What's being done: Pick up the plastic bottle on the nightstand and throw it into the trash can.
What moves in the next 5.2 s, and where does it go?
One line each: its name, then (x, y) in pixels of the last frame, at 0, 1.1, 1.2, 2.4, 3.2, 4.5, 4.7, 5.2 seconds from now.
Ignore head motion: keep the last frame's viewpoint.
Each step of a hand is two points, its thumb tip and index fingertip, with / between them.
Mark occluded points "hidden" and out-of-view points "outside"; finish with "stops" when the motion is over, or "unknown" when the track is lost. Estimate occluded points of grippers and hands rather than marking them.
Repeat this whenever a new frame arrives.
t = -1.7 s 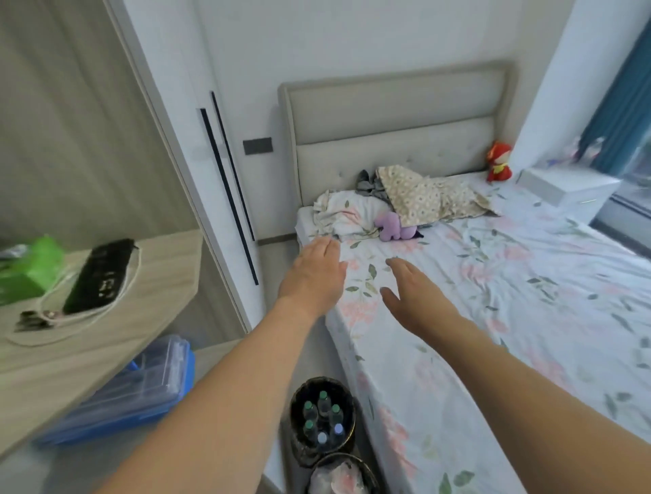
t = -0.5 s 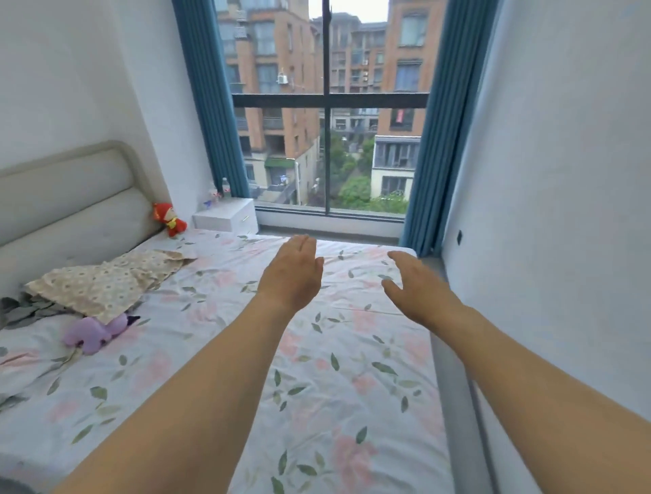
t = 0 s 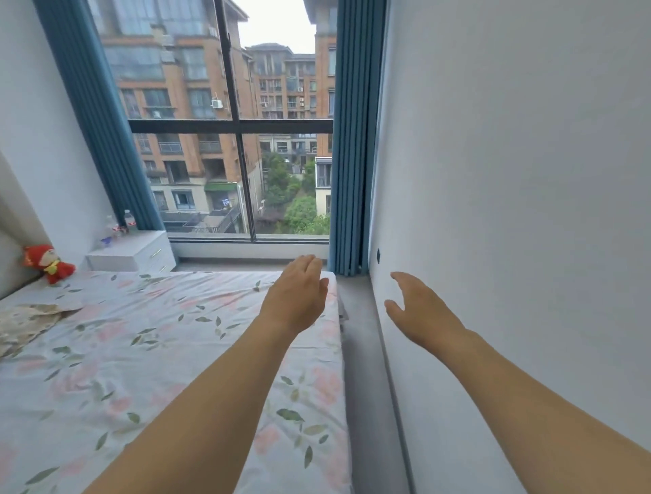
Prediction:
left hand: (325, 276)/(319, 257) (358, 181)/(354, 179) (357, 174)/(353, 172) (338, 146)/(336, 145) (301, 142)/(297, 140) (185, 154)/(180, 155) (164, 152)/(159, 153) (125, 165)/(117, 165)
right hand: (388, 300)/(394, 271) (382, 188)/(383, 179) (379, 180)/(381, 172) (354, 148)/(356, 143) (315, 142)/(314, 137) (202, 149)/(196, 147) (186, 147)/(180, 144) (147, 163)/(145, 164)

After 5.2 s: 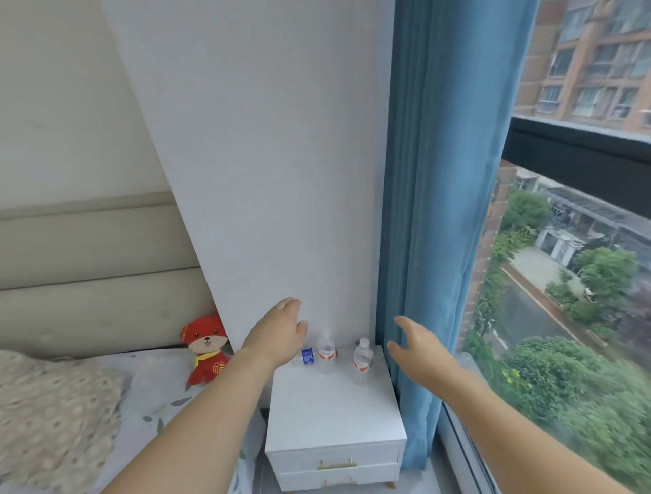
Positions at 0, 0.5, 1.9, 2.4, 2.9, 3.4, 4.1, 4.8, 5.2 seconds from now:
clear bottle with white cap and red-white label: (327, 347) (327, 347) (108, 426) hidden hidden hidden hidden hidden hidden
clear bottle with white cap and red-white label: (363, 355) (363, 355) (162, 377) hidden hidden hidden hidden hidden hidden
left hand: (302, 317)/(297, 296) (326, 310)/(324, 299) (72, 399)/(39, 392) unknown
right hand: (395, 341)/(397, 328) (366, 317)/(368, 313) (135, 352)/(136, 343) unknown

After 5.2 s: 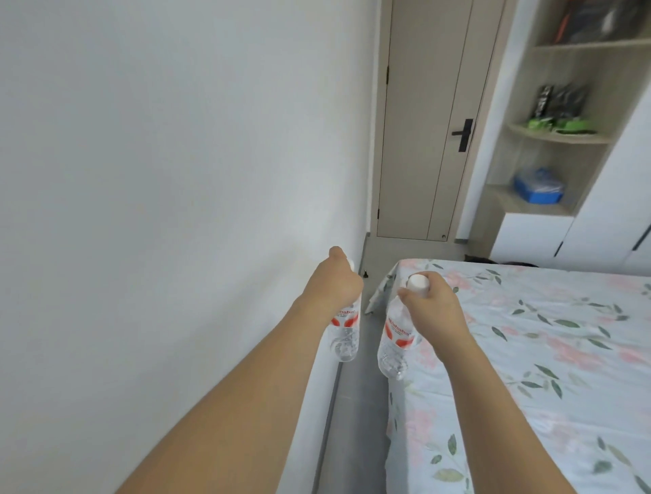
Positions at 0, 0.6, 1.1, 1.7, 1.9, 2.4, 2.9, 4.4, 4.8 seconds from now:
clear bottle with white cap and red-white label: (346, 320) (387, 217) (387, 186) (398, 158) (399, 153) (410, 140) (423, 132) (527, 137) (538, 176)
clear bottle with white cap and red-white label: (400, 329) (418, 222) (417, 181) (425, 154) (423, 148) (431, 134) (442, 130) (533, 150) (544, 189)
left hand: (343, 277)/(345, 264) (386, 191)/(386, 189) (389, 167)/(389, 164) (401, 143)/(399, 142) (402, 141)/(401, 139) (414, 130)/(414, 128) (427, 126)/(427, 125) (541, 141)/(544, 142) (547, 181)/(552, 182)
right hand: (404, 285)/(409, 279) (422, 198)/(427, 197) (421, 161)/(425, 160) (426, 139)/(429, 138) (426, 134)/(429, 134) (433, 123)/(436, 121) (446, 120)/(450, 120) (547, 142)/(553, 143) (555, 185)/(560, 186)

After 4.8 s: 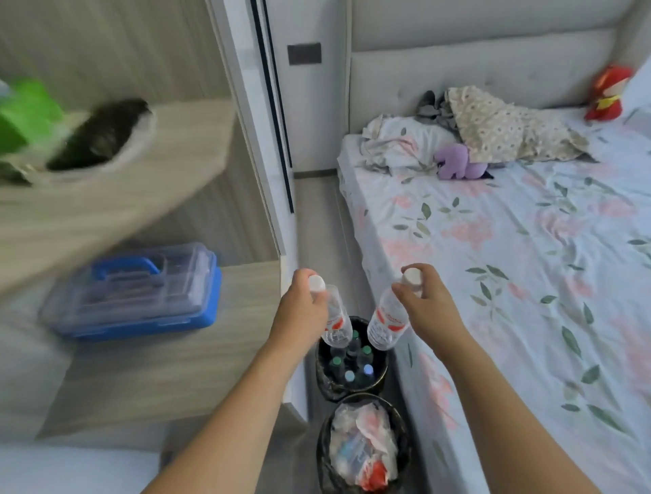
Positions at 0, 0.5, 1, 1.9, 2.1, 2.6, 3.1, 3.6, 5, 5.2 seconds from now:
clear bottle with white cap and red-white label: (335, 316) (356, 364) (355, 363) (354, 364) stops
clear bottle with white cap and red-white label: (392, 314) (380, 359) (382, 362) (379, 360) (375, 359) (368, 347) (362, 351) (351, 341) stops
left hand: (320, 289)/(319, 277) (352, 342)/(350, 335) (353, 348)/(354, 341) (353, 357)/(351, 346) (350, 339)/(349, 336) (357, 327)/(354, 327) (350, 351)/(350, 333) (353, 355)/(347, 335) (345, 345)/(342, 328) (345, 345)/(341, 328)
right hand: (398, 281)/(403, 272) (387, 348)/(392, 341) (388, 352)/(393, 344) (386, 351)/(391, 342) (384, 352)/(390, 342) (375, 358)/(380, 352) (368, 354)/(372, 346) (348, 334)/(351, 322) (348, 330)/(351, 335) (348, 330)/(345, 327)

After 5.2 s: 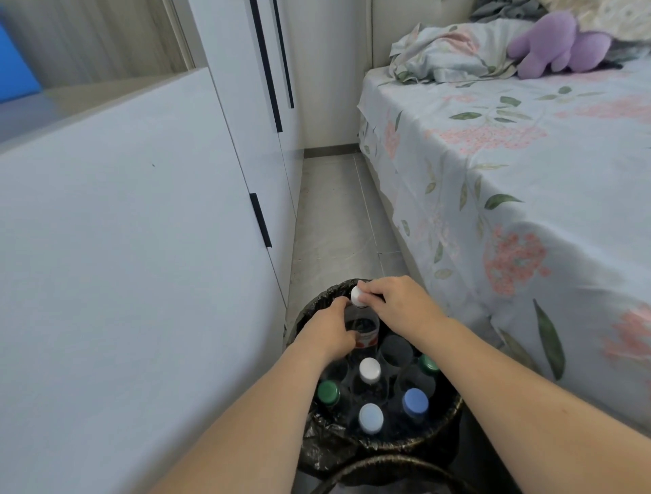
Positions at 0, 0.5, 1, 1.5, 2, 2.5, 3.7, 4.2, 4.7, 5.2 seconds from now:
left hand: (358, 333)/(351, 299) (354, 287)/(349, 268) unknown
right hand: (362, 291)/(356, 288) (406, 265)/(413, 230) unknown

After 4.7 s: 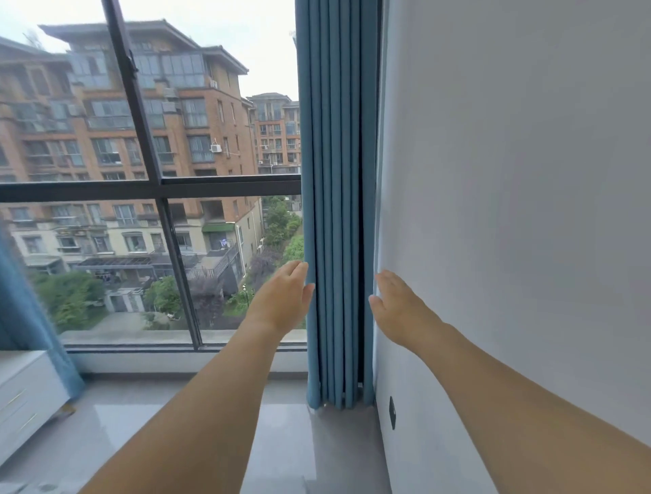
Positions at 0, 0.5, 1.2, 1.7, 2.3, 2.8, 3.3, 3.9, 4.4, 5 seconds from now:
left hand: (309, 284)/(304, 265) (299, 245)/(297, 233) (211, 222)/(204, 215) (82, 245)/(72, 246) outside outside outside outside outside outside
right hand: (374, 293)/(377, 270) (339, 249)/(341, 235) (242, 221)/(240, 213) (122, 237)/(113, 231) (15, 246)/(3, 242) outside outside outside outside outside

